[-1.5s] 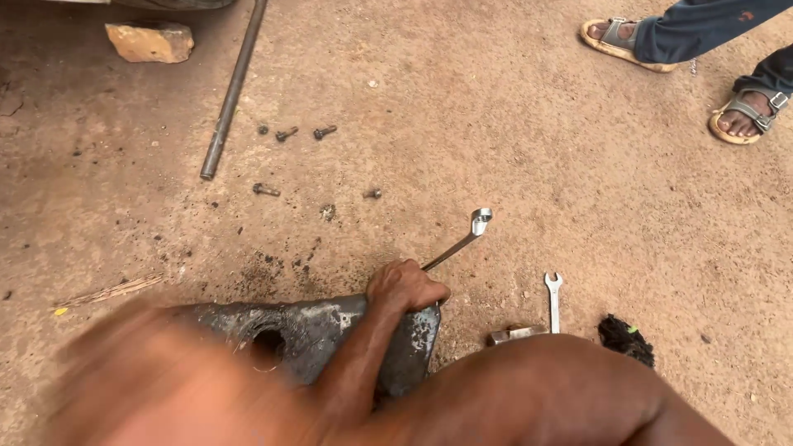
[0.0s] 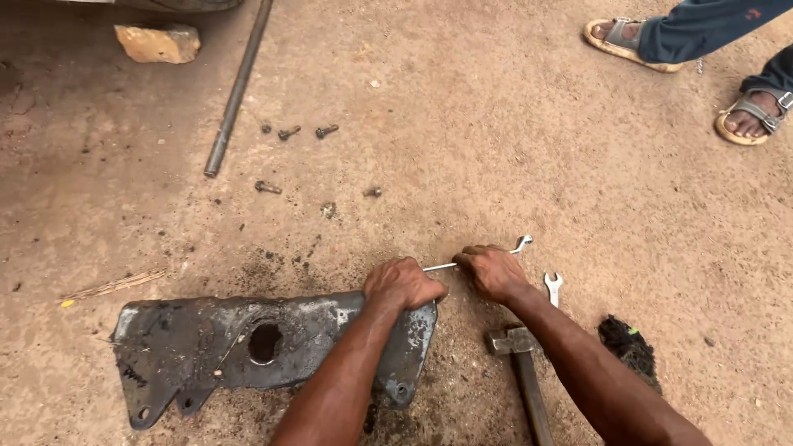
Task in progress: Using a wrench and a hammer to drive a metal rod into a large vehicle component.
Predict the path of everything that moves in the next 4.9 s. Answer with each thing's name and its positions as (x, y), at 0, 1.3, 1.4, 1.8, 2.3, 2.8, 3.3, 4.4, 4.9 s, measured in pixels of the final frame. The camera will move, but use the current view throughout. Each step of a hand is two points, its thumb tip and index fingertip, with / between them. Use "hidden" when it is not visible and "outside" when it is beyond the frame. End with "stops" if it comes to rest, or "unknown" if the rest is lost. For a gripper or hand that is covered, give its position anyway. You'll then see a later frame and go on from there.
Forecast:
long silver offset ring wrench: (461, 263) (464, 249) (478, 263) (509, 246) (466, 271) (459, 257) (441, 251) (452, 257) (451, 270)
left hand: (432, 292)/(413, 295) (449, 296)/(418, 302) (448, 296)/(420, 304) (433, 300)/(413, 303) (429, 299)/(411, 298) (431, 293)/(409, 296) (438, 290)/(410, 291) (422, 295)/(401, 298) (418, 295)/(403, 294)
right hand: (461, 262)/(455, 260) (433, 230)/(452, 254) (482, 203)/(507, 234) (371, 228)/(385, 147) (474, 235)/(479, 221) (472, 243)/(482, 254) (442, 244)/(459, 256) (443, 206)/(469, 159) (453, 275)/(452, 263)

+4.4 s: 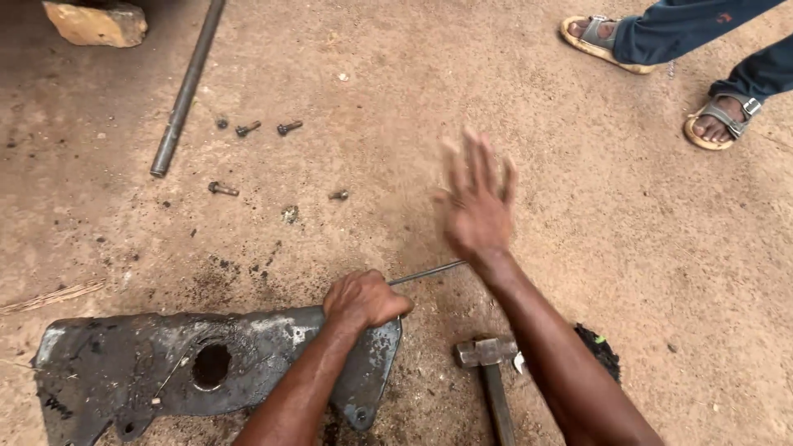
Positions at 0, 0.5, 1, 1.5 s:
long silver offset ring wrench: (434, 270) (433, 280) (421, 257) (449, 236)
left hand: (402, 307)/(381, 310) (398, 307)/(383, 306) (412, 302)/(385, 303) (408, 281)/(406, 294)
right hand: (425, 218)/(455, 170) (435, 284)/(435, 271) (413, 267)/(425, 267) (200, 354)/(277, 298)

